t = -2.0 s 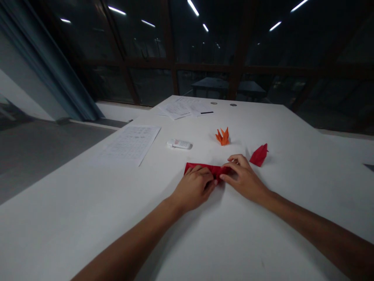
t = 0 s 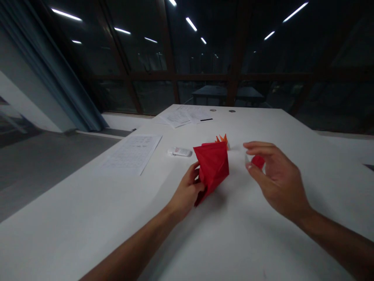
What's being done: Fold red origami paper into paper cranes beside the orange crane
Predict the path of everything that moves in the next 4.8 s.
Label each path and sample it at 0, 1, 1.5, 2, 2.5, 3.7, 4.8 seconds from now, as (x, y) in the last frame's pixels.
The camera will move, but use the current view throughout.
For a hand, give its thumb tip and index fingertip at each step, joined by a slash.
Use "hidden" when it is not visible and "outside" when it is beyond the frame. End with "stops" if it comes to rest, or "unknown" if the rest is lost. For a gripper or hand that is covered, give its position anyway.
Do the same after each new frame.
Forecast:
red origami paper: (212, 168) (218, 177) (211, 193) (211, 196) (207, 199) (216, 179) (206, 181)
left hand: (204, 191)/(206, 162) (204, 179)/(203, 170) (194, 186)/(201, 182) (203, 198)/(205, 196) (208, 196)/(208, 193) (208, 172)/(203, 167) (205, 184)/(206, 178)
right hand: (246, 165)/(245, 156) (236, 167)/(232, 156) (233, 191)/(223, 196) (225, 201)/(220, 200) (216, 199)/(211, 197) (218, 194)/(217, 191) (220, 187)/(220, 165)

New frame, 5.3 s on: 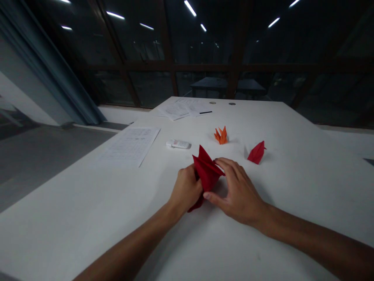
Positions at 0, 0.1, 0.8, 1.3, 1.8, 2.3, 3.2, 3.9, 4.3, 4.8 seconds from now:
red origami paper: (207, 174) (207, 175) (207, 180) (213, 180) (214, 179) (211, 183) (215, 174) (212, 177) (218, 179) (219, 177)
left hand: (205, 177)/(208, 179) (207, 175)/(209, 180) (206, 171)/(211, 164) (210, 171)/(209, 162) (218, 176)/(213, 163) (215, 175)/(214, 163) (201, 171)/(205, 163) (208, 172)/(204, 162) (214, 174)/(210, 172) (212, 171)/(208, 169)
right hand: (207, 192)/(212, 163) (206, 192)/(214, 158) (215, 173)/(214, 163) (221, 165)/(223, 161) (221, 167)/(224, 168) (206, 194)/(206, 168) (232, 166)/(224, 162) (221, 172)/(223, 162) (219, 170)/(220, 171) (221, 168)/(222, 171)

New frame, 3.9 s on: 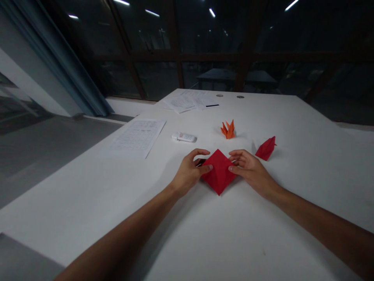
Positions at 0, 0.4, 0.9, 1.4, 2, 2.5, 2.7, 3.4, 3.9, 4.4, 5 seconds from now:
red origami paper: (219, 171) (225, 173) (225, 171) (226, 168) (223, 165) (221, 163) (221, 164) (214, 167) (214, 175) (221, 179) (217, 179)
left hand: (215, 166)/(210, 155) (221, 168)/(216, 165) (218, 165)/(214, 162) (221, 172)/(217, 162) (219, 164)/(213, 156) (219, 166)/(211, 154) (219, 167)/(211, 154) (209, 167)/(210, 154) (208, 173)/(213, 159) (219, 175)/(223, 164) (208, 163)/(214, 164)
right hand: (228, 166)/(229, 156) (226, 164)/(226, 165) (227, 162)/(228, 165) (230, 161)/(231, 163) (230, 161)/(228, 156) (227, 166)/(227, 157) (228, 165)/(228, 152) (230, 171)/(223, 169) (226, 181)/(218, 183) (225, 175)/(221, 168) (217, 189)/(221, 182)

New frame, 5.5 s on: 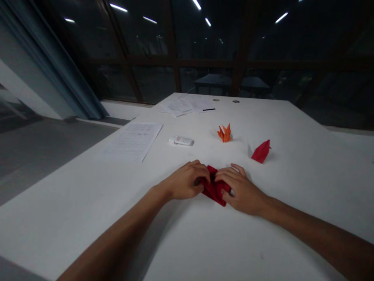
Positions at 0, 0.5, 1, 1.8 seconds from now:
left hand: (202, 187)/(211, 187) (209, 182)/(214, 168) (208, 178)/(213, 175) (207, 180)/(212, 161)
right hand: (224, 191)/(215, 184) (215, 195)/(212, 190) (214, 199)/(210, 190) (223, 178)/(219, 169)

